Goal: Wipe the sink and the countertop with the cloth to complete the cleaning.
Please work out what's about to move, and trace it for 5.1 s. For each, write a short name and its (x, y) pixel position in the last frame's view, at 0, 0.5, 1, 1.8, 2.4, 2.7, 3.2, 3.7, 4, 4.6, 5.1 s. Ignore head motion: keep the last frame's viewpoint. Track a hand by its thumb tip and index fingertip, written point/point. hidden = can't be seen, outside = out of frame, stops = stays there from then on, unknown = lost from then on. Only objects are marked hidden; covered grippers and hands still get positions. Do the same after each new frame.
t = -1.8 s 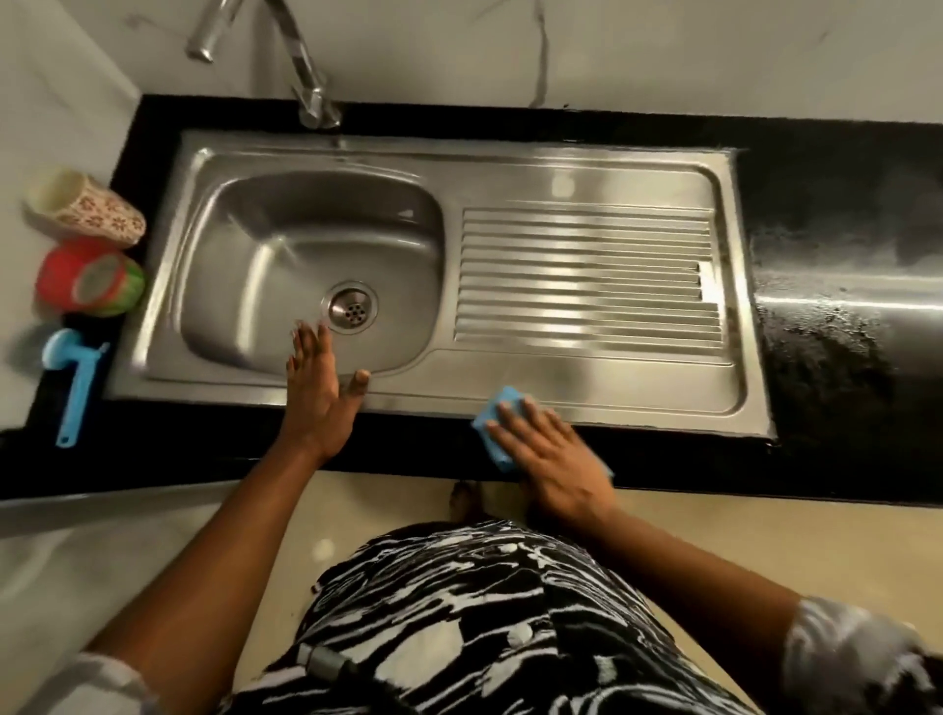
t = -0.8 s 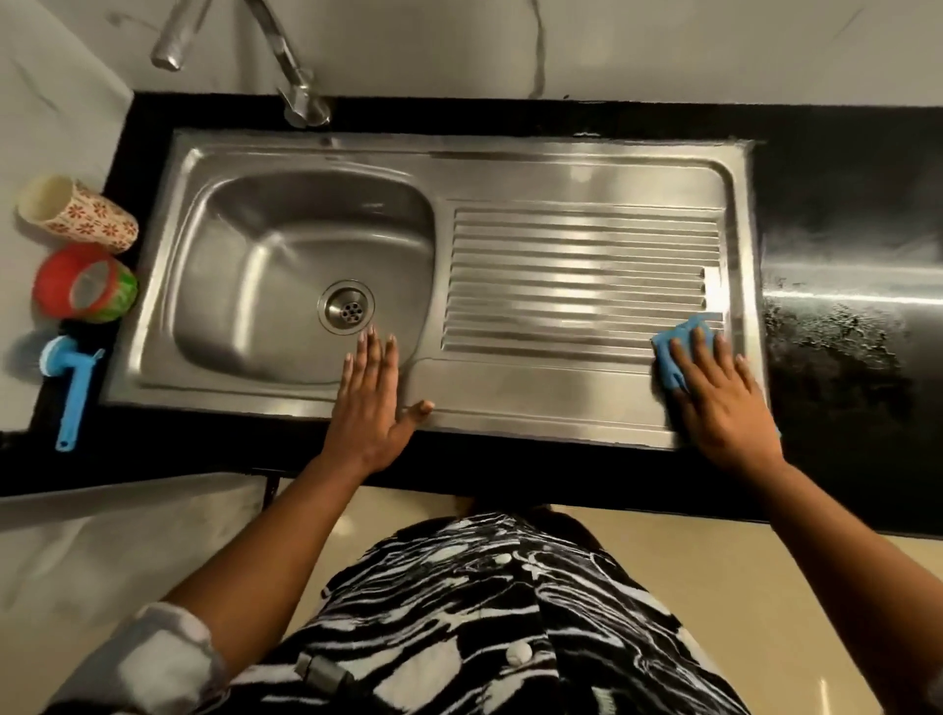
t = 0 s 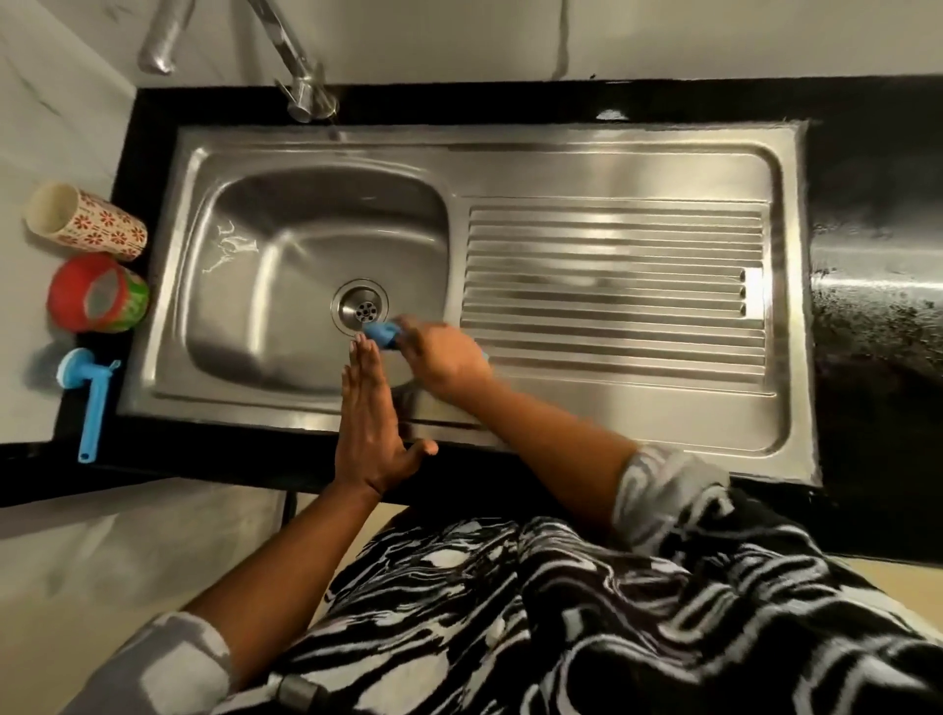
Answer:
blue cleaning cloth: (385, 335) (738, 305) (524, 295) (753, 336) (754, 247) (747, 196) (660, 179) (492, 182) (497, 188) (675, 229) (621, 238)
left hand: (441, 431)/(376, 350) (461, 385)/(412, 330) (460, 393)/(408, 324) (501, 320)/(444, 285) (512, 325)/(448, 282) (512, 325)/(449, 281) (513, 325)/(451, 277) (512, 333)/(449, 281) (520, 329)/(449, 282) (521, 331)/(448, 278) (518, 327)/(445, 275)
right hand: (401, 342)/(397, 333) (736, 319)/(749, 283) (499, 322)/(512, 265) (723, 336)/(747, 308) (733, 244)/(754, 218) (727, 173)/(749, 165) (633, 182)/(684, 157) (473, 204)/(484, 154) (516, 177)/(510, 164) (638, 234)/(706, 194) (561, 237)/(639, 205)

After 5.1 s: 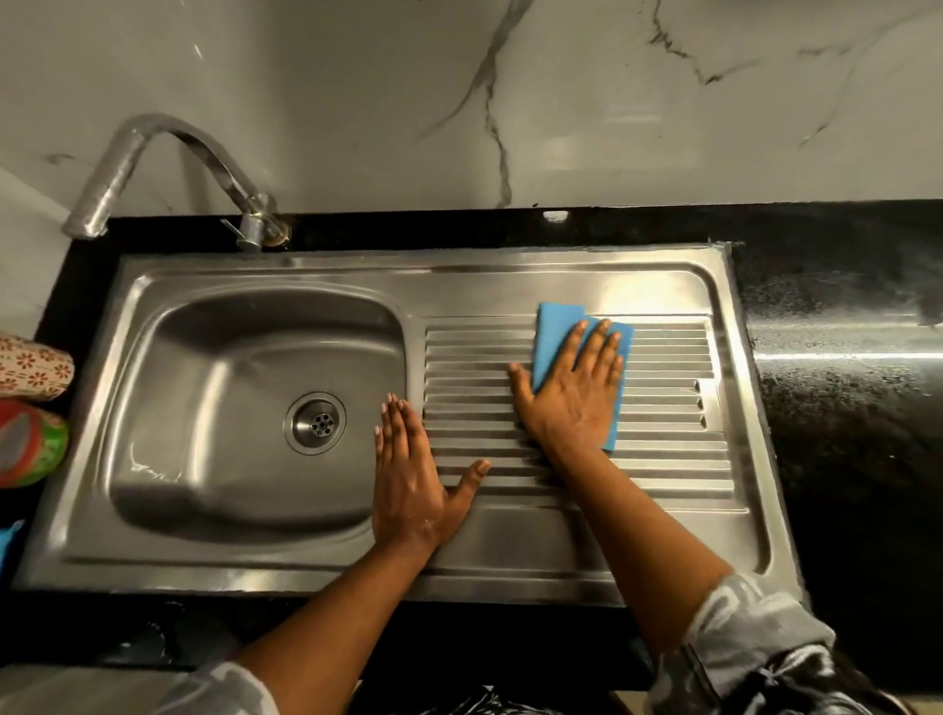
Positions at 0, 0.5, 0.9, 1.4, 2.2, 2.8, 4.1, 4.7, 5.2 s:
blue cleaning cloth: (578, 358) (410, 352) (828, 235) (730, 238) (566, 239) (563, 245) (683, 310) (325, 308) (394, 353)
left hand: (482, 458)/(403, 402) (448, 458)/(374, 412) (473, 451)/(401, 400) (476, 454)/(402, 399) (477, 450)/(394, 396) (480, 450)/(398, 394) (478, 451)/(392, 400) (324, 431)/(319, 393) (278, 499)/(244, 439)
right hand: (518, 359)/(591, 325) (386, 361)/(388, 331) (831, 244)/(820, 240) (676, 231)/(716, 210) (596, 229)/(587, 235) (507, 247)/(537, 215) (641, 306)/(676, 282) (292, 327)/(292, 286) (424, 335)/(406, 338)

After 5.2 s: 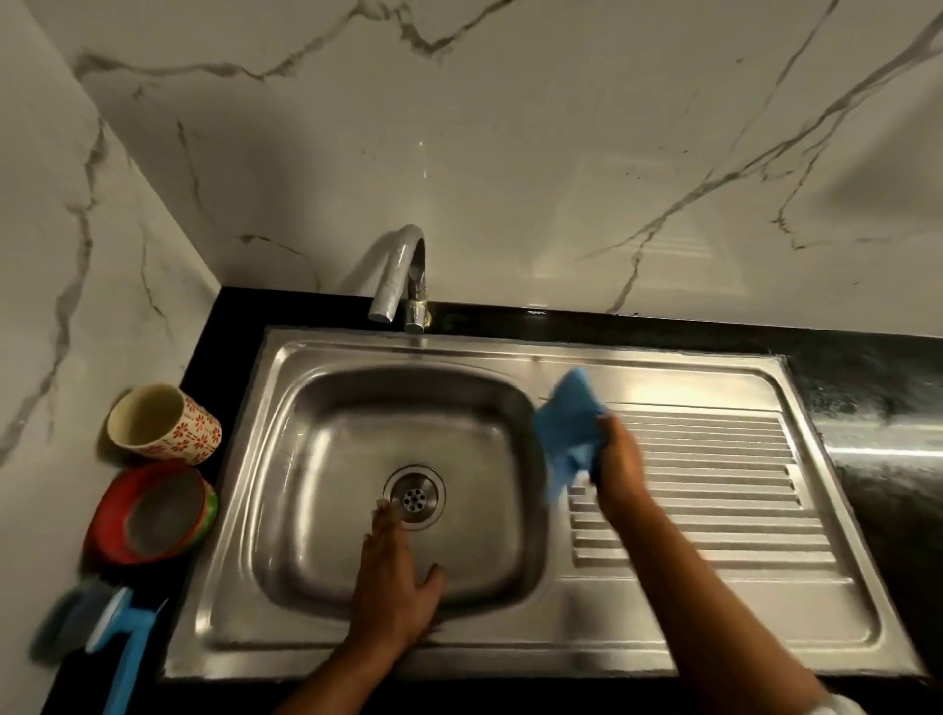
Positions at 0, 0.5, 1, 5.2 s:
blue cleaning cloth: (569, 432) (734, 368) (495, 349) (234, 317)
left hand: (439, 572)/(388, 510) (467, 559)/(400, 503) (456, 564)/(378, 516) unknown
right hand: (601, 418)/(582, 419) (703, 365)/(719, 355) (459, 381)/(470, 331) (239, 313)/(220, 301)

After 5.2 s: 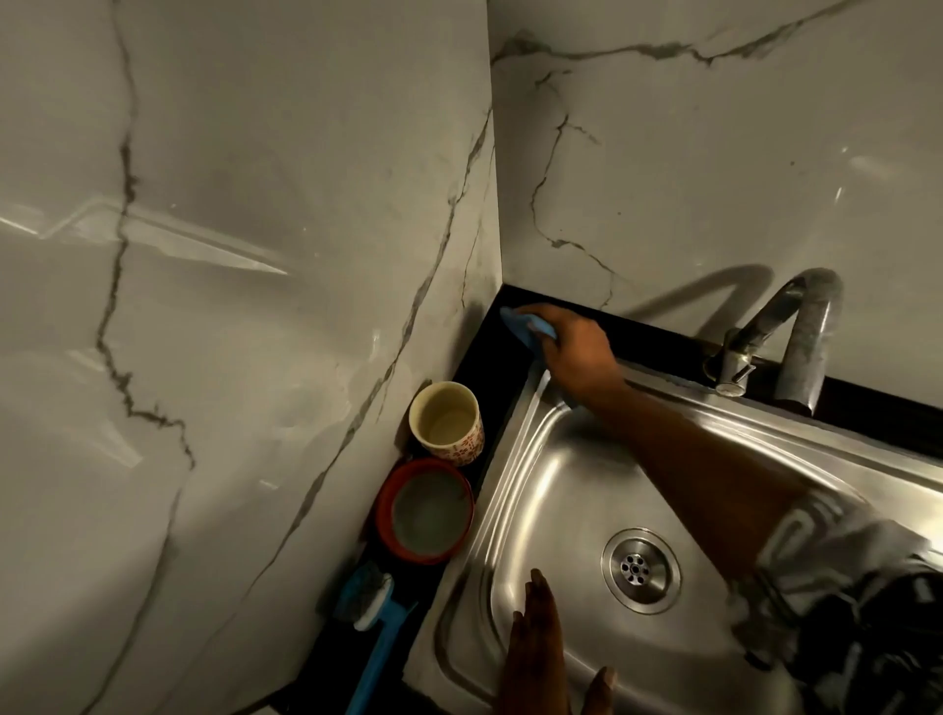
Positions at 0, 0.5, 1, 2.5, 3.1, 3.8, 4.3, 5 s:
blue cleaning cloth: (529, 327) (543, 432) outside outside outside (416, 634) (484, 658) outside
blue dish brush: (383, 641) (383, 641) (383, 641) (383, 641) (357, 662) outside outside outside
right hand: (536, 324)/(521, 307) (546, 455)/(520, 433) outside outside outside outside/(372, 629) (473, 710)/(498, 650) outside

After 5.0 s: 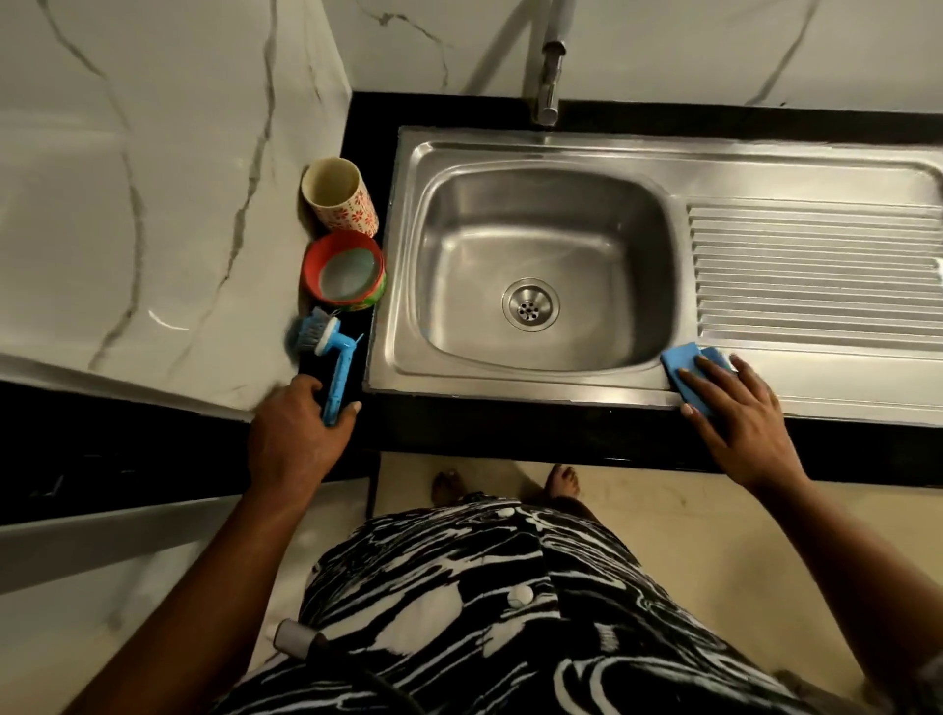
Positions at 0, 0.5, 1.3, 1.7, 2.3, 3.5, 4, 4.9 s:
blue cleaning cloth: (695, 374) (486, 366) (399, 364) (392, 324) (442, 284) (402, 263) (444, 352) (537, 308)
left hand: (354, 402)/(315, 390) (348, 415)/(306, 404) (351, 420)/(317, 400) (350, 372)/(340, 336) (373, 278)/(356, 272) (379, 295)/(363, 279) (432, 326)/(418, 278) (524, 296)/(515, 287)
right hand: (688, 410)/(687, 373) (495, 414)/(479, 372) (407, 405)/(389, 370) (378, 371)/(382, 316) (461, 257)/(447, 252) (418, 297)/(400, 270) (472, 350)/(447, 349) (545, 283)/(546, 268)

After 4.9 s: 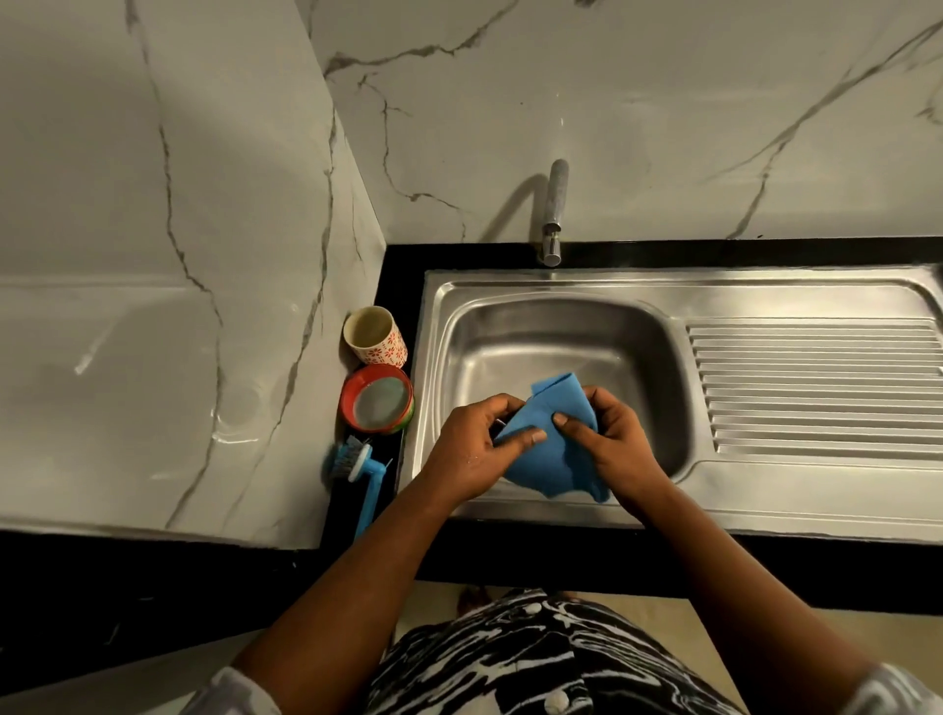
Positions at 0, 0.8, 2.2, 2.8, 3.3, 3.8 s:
blue cleaning cloth: (553, 439) (548, 435) (545, 422) (585, 480) (527, 493) (445, 441)
left hand: (540, 430)/(531, 420) (530, 413)/(530, 406) (542, 408)/(545, 401) (565, 485)/(550, 479) (465, 461)/(446, 437) (470, 458)/(424, 428)
right hand: (558, 417)/(558, 402) (568, 405)/(556, 411) (550, 413)/(551, 418) (570, 464)/(574, 481) (495, 465)/(506, 483) (445, 420)/(432, 441)

